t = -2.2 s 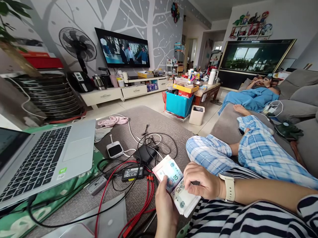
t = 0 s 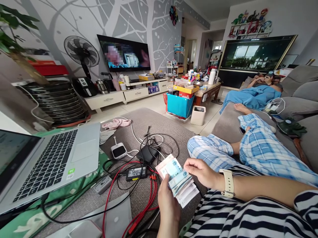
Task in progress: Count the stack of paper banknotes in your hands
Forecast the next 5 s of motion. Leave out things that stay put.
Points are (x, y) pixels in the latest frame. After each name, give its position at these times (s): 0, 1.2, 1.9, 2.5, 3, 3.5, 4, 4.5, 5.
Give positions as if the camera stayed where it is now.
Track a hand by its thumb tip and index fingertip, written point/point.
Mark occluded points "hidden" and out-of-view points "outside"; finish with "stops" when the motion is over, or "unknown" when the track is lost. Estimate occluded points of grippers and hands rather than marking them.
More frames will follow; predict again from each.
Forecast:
left hand: (170, 175)/(173, 171) (177, 176)/(174, 173) (171, 175)/(174, 174) unknown
right hand: (185, 168)/(187, 174) (186, 179)/(187, 166) (185, 170)/(191, 175) (187, 173)/(189, 176) (191, 168)/(190, 182) (187, 173)/(192, 172) (187, 169)/(190, 174) stops

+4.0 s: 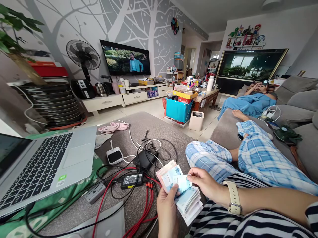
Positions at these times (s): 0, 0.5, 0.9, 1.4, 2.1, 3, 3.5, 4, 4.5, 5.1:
right hand: (186, 177)/(190, 182) (187, 177)/(191, 183) (187, 178)/(190, 184) (188, 177)/(189, 185) (186, 184)/(190, 179) (186, 177)/(193, 184) (187, 178)/(191, 184) (188, 176)/(190, 183) (187, 180)/(189, 184) (186, 184)/(189, 176)

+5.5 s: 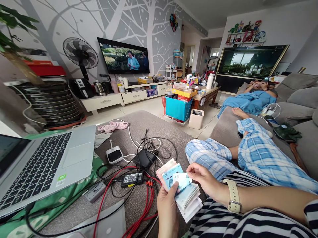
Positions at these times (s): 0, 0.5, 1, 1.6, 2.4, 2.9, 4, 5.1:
left hand: (178, 182)/(175, 179) (179, 183)/(174, 178) (171, 181)/(172, 176) (170, 181)/(173, 177) (175, 181)/(173, 178) (177, 182)/(174, 177) (171, 181)/(172, 175) (171, 181)/(173, 176)
right hand: (188, 174)/(188, 174) (187, 173)/(190, 179) (187, 174)/(190, 181) (188, 173)/(190, 183) (186, 183)/(189, 179) (186, 179)/(188, 173) (186, 175)/(191, 180) (188, 174)/(190, 183)

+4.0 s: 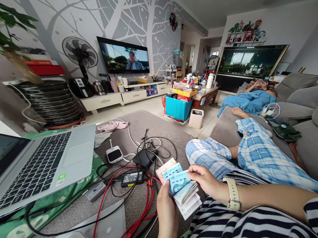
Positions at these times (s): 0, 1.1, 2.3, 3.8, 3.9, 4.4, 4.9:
right hand: (186, 174)/(191, 179) (188, 173)/(189, 183) (186, 182)/(188, 172) unknown

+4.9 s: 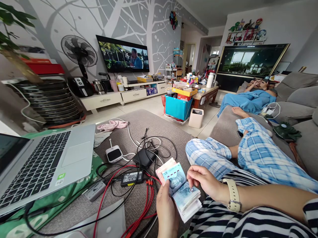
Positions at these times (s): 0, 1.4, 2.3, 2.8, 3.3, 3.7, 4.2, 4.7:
right hand: (188, 172)/(189, 181) (185, 178)/(189, 180) (187, 175)/(192, 182) (189, 172)/(191, 182) (188, 180)/(192, 175) (188, 175)/(193, 180) stops

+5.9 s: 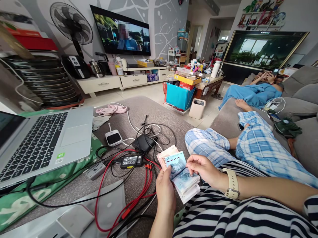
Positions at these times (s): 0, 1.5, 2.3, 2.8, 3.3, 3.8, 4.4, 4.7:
right hand: (187, 164)/(188, 169) (187, 162)/(192, 167) (187, 160)/(189, 166) (187, 161)/(188, 167) (185, 168)/(188, 161) (186, 165)/(189, 167) stops

